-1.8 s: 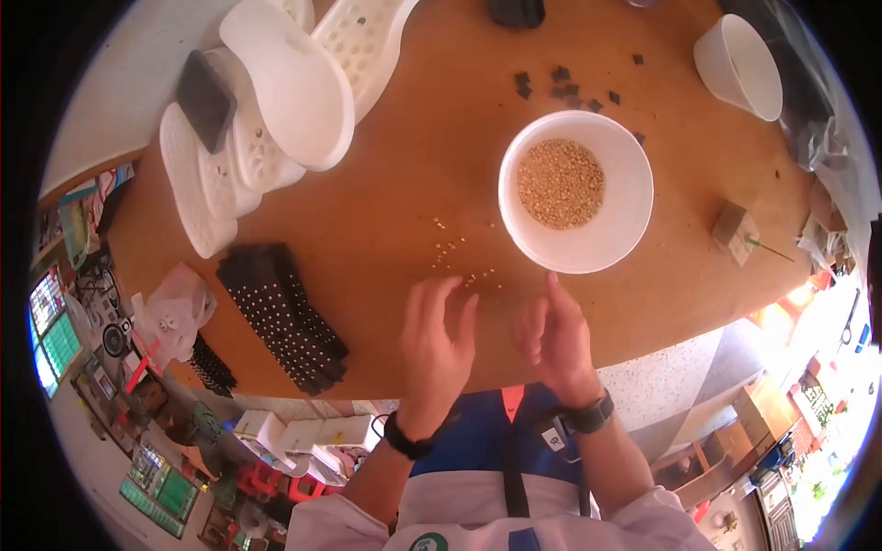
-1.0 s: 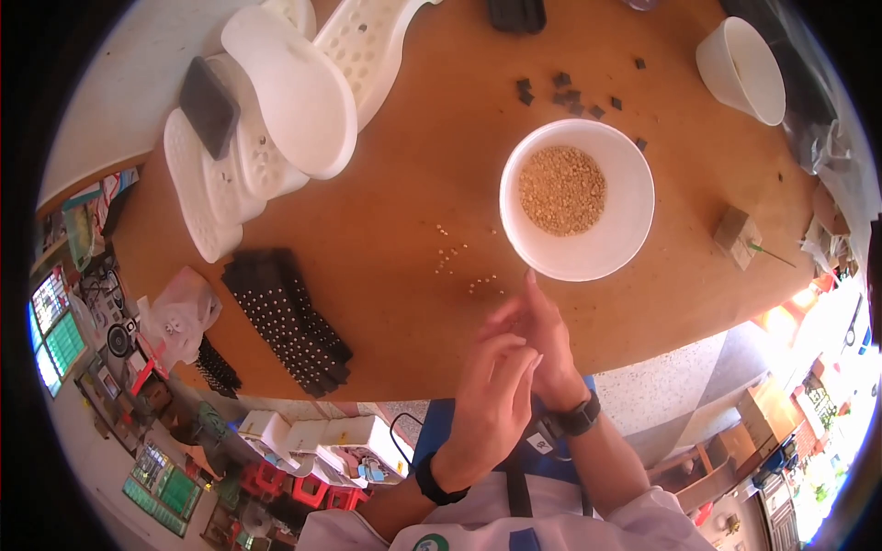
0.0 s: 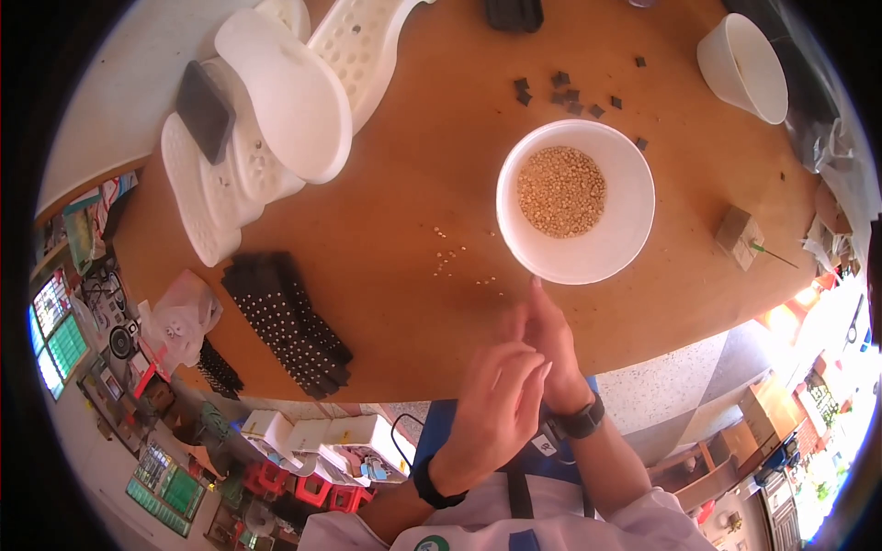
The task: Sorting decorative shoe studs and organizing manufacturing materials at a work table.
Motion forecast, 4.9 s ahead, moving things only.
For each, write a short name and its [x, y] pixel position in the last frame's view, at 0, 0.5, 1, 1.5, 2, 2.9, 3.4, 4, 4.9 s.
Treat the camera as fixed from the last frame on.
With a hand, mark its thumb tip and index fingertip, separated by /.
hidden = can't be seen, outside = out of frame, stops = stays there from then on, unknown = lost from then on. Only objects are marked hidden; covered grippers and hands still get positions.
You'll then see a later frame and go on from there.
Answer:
left hand: [536, 360]/[536, 355] [478, 288]/[485, 278] [515, 341]/[510, 334] [491, 290]/[485, 284] [483, 297]/[478, 293] [490, 295]/[492, 289] [466, 304]/[447, 293] [446, 284]/[444, 283] [459, 312]/[457, 307]
right hand: [540, 277]/[522, 334] [561, 281]/[560, 339] [556, 278]/[545, 337] [563, 279]/[563, 336] [566, 279]/[564, 339] [562, 273]/[541, 333] [543, 273]/[548, 334] [548, 274]/[538, 336] [536, 269]/[516, 328]

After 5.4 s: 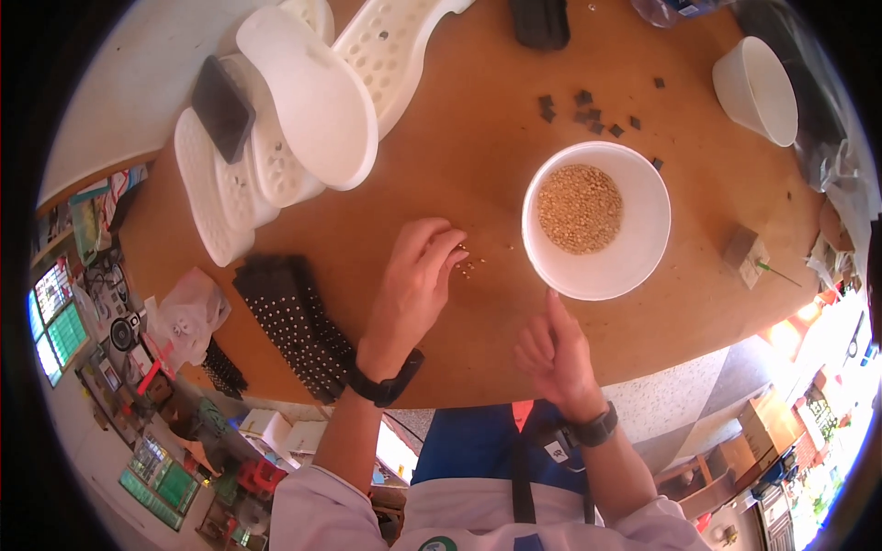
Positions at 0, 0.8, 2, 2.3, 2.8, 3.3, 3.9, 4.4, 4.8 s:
loose gold studs: [467, 262] [469, 267] [473, 266] [473, 266] [476, 264] [480, 266] [481, 260] [491, 257] [498, 254]
left hand: [455, 247]/[455, 236] [520, 358]/[522, 345] [471, 286]/[473, 273] [469, 287]/[474, 276] [482, 304]/[476, 295] [474, 273]/[468, 268] [476, 267]/[479, 257] [470, 293]/[485, 278] [483, 292]/[477, 282]
right hand: [557, 287]/[556, 351] [546, 284]/[528, 346] [551, 288]/[549, 352] [548, 284]/[544, 347] [546, 281]/[545, 338] unknown

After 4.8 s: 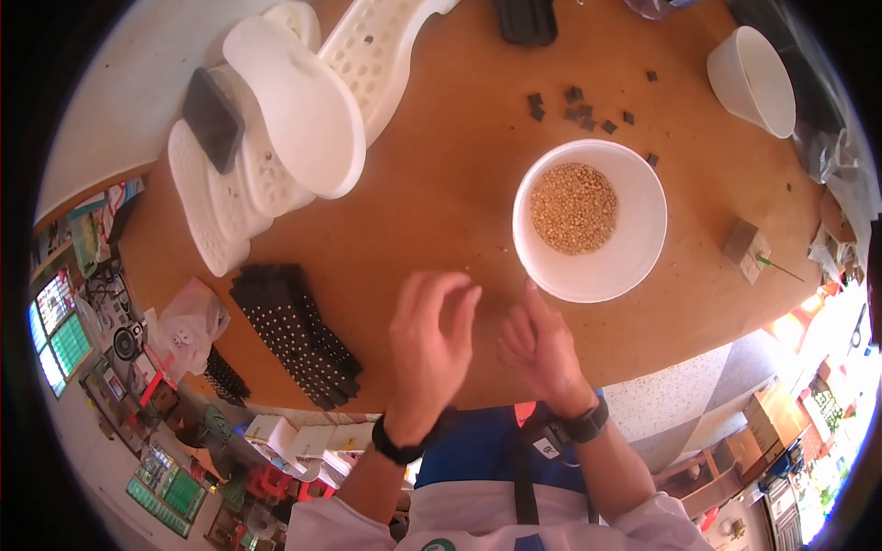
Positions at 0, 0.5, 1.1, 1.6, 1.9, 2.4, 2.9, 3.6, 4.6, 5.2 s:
white bowl of gold studs: [590, 220] [590, 220] [590, 220] [571, 222] [608, 282] [734, 368] [752, 415] [739, 468] [710, 515] [712, 525]
white bowl of yellow studs: [754, 83] [754, 83] [754, 83] [754, 83] [754, 83] [754, 83] [768, 105] [801, 423] [743, 507] [729, 520]
left hand: [477, 297]/[470, 287] [493, 262]/[494, 250] [561, 361]/[563, 349] [529, 256]/[525, 224] [545, 307]/[538, 262] [717, 96]/[683, 110] [754, 117]/[735, 92] [800, 425]/[803, 412] [749, 501]/[749, 496] [733, 513]/[734, 508]
right hand: [534, 279]/[538, 338] [547, 290]/[549, 347] [574, 290]/[552, 336] [604, 227]/[578, 258] [686, 325]/[738, 292] [740, 374]/[743, 347] [741, 424]/[748, 405] [724, 476]/[725, 467] [702, 514]/[700, 512] [705, 525]/[703, 524]

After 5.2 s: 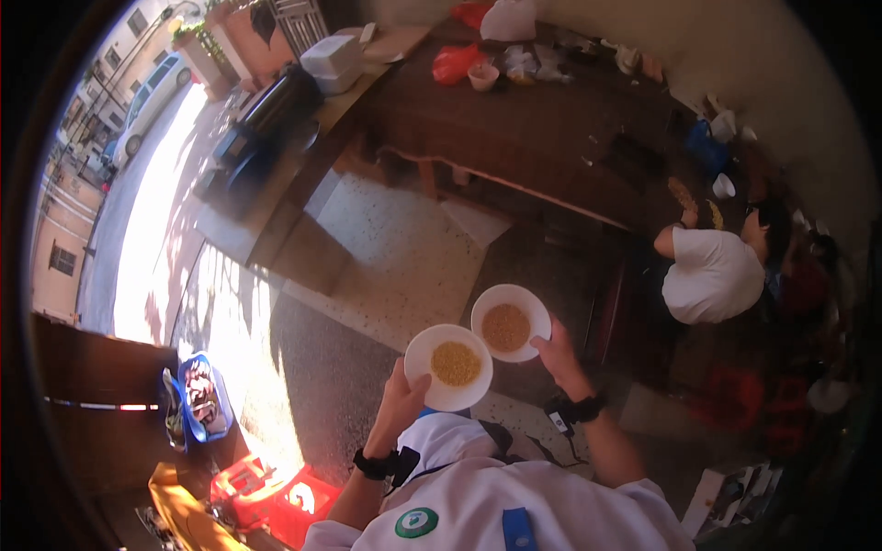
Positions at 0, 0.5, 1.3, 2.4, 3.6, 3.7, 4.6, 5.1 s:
white bowl of gold studs: [510, 322] [529, 159] [528, 89] stops
white bowl of yellow studs: [448, 368] [470, 136] [492, 99] [495, 92] stops
left hand: [426, 377]/[420, 364] [453, 157]/[447, 157] [476, 115]/[473, 123] [527, 146]/[523, 146] [479, 181]/[474, 183] [477, 184]/[473, 186] [526, 166]/[519, 165] [631, 124]/[615, 121]
right hand: [533, 339]/[532, 313] [540, 187]/[537, 181] [528, 108]/[532, 112] [625, 171]/[638, 164] [621, 170]/[630, 157] [621, 171]/[630, 157] [645, 167]/[650, 172] [637, 167]/[642, 169]

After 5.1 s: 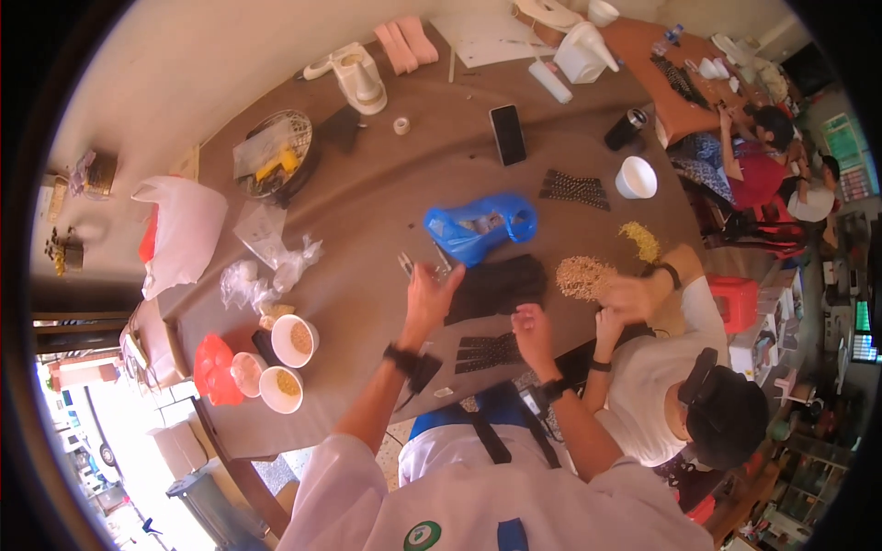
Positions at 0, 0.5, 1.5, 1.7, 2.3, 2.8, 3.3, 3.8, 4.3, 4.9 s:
blue plastic bag: [478, 227] [497, 230] [366, 397] [365, 393] [365, 384] [361, 386] [377, 384] [371, 385] [381, 385] [380, 379]
clear packet of silver studs: hidden [476, 243] [350, 403] [346, 401] [355, 386] [355, 385] [357, 390] [358, 389] [364, 395] [363, 397]
clear packet of copper studs: hidden hidden [376, 380] [374, 379] [361, 383] [361, 383] [380, 368] [376, 371] [393, 375] [382, 376]
left hand: [459, 272]/[431, 269] [463, 252]/[462, 262] [355, 427]/[351, 421] [346, 423]/[336, 417] [342, 399]/[337, 396] [365, 399]/[366, 402] [367, 406]/[369, 406] [360, 398]/[350, 390] [359, 407]/[350, 395] [349, 413]/[348, 388]
right hand: [511, 319]/[519, 308] [541, 215]/[544, 221] [393, 388]/[385, 357] [401, 385]/[397, 367] [396, 432]/[391, 423] [375, 419]/[367, 405] [399, 407]/[382, 370] [387, 398]/[369, 367] [403, 383]/[397, 360] [385, 368]/[380, 353]

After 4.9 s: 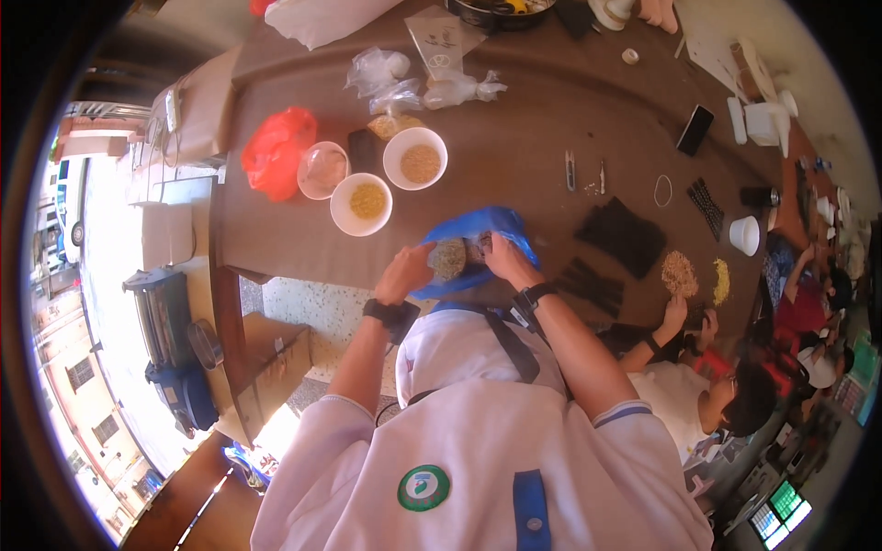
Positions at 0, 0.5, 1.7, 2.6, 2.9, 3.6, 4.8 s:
blue plastic bag: [475, 249] [479, 251] [480, 253] [479, 251] [478, 254] [480, 252] [488, 264]
left hand: [421, 268]/[433, 241] [437, 266]/[436, 259] [433, 268]/[436, 258] [440, 271]/[439, 266] [436, 270]/[430, 264] [435, 269]/[431, 259] [458, 254]/[457, 254]
right hand: [486, 242]/[487, 223] [494, 244]/[494, 229] [455, 288]/[459, 270] [443, 302]/[449, 275] [456, 278]/[474, 253] [476, 244]/[483, 234] [491, 278]/[491, 265]

